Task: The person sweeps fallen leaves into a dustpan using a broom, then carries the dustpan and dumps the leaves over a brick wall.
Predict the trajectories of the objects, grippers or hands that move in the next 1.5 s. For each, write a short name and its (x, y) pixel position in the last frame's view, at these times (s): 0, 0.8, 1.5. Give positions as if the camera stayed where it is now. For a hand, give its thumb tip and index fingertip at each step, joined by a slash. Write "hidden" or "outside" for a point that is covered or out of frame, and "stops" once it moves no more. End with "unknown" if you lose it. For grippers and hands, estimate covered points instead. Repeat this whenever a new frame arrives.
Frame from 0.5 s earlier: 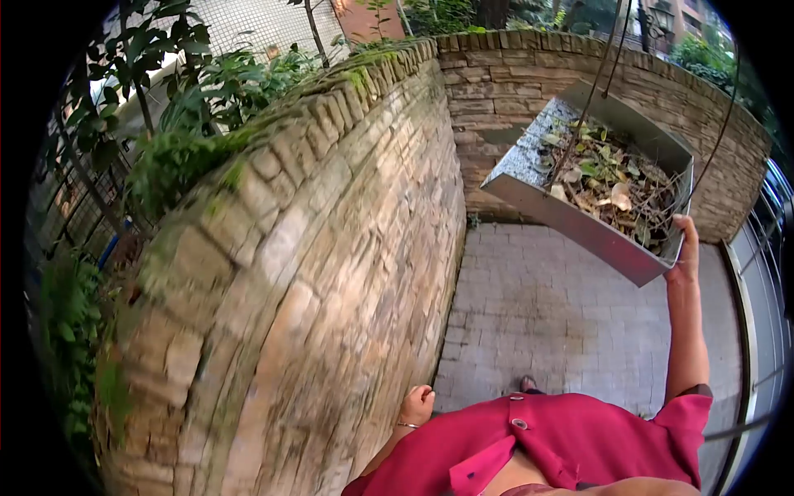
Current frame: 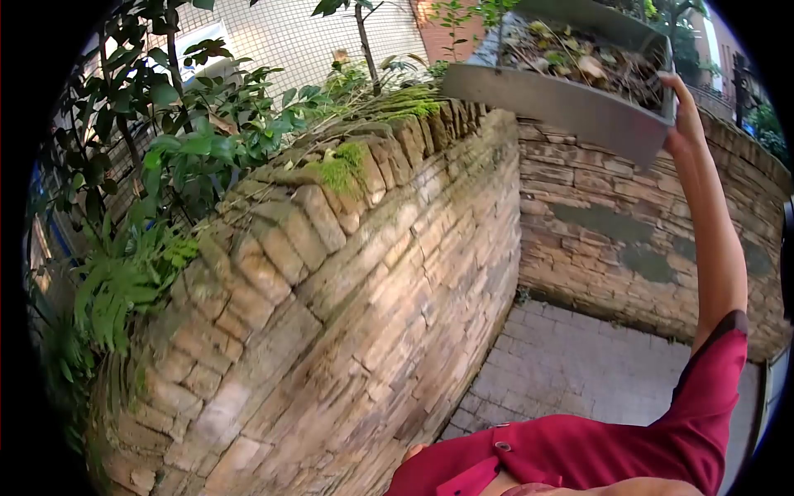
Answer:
grey metal dustpan: (577, 74) (361, 55) (335, 64)
pile of fallen leaves and twigs: (581, 60) (351, 55) (334, 85)
left hand: (433, 449)/(431, 445) (427, 367)/(423, 367) (435, 367)/(428, 366)
right hand: (662, 75)/(649, 78) (365, 21)/(368, 23) (337, 30)/(340, 21)

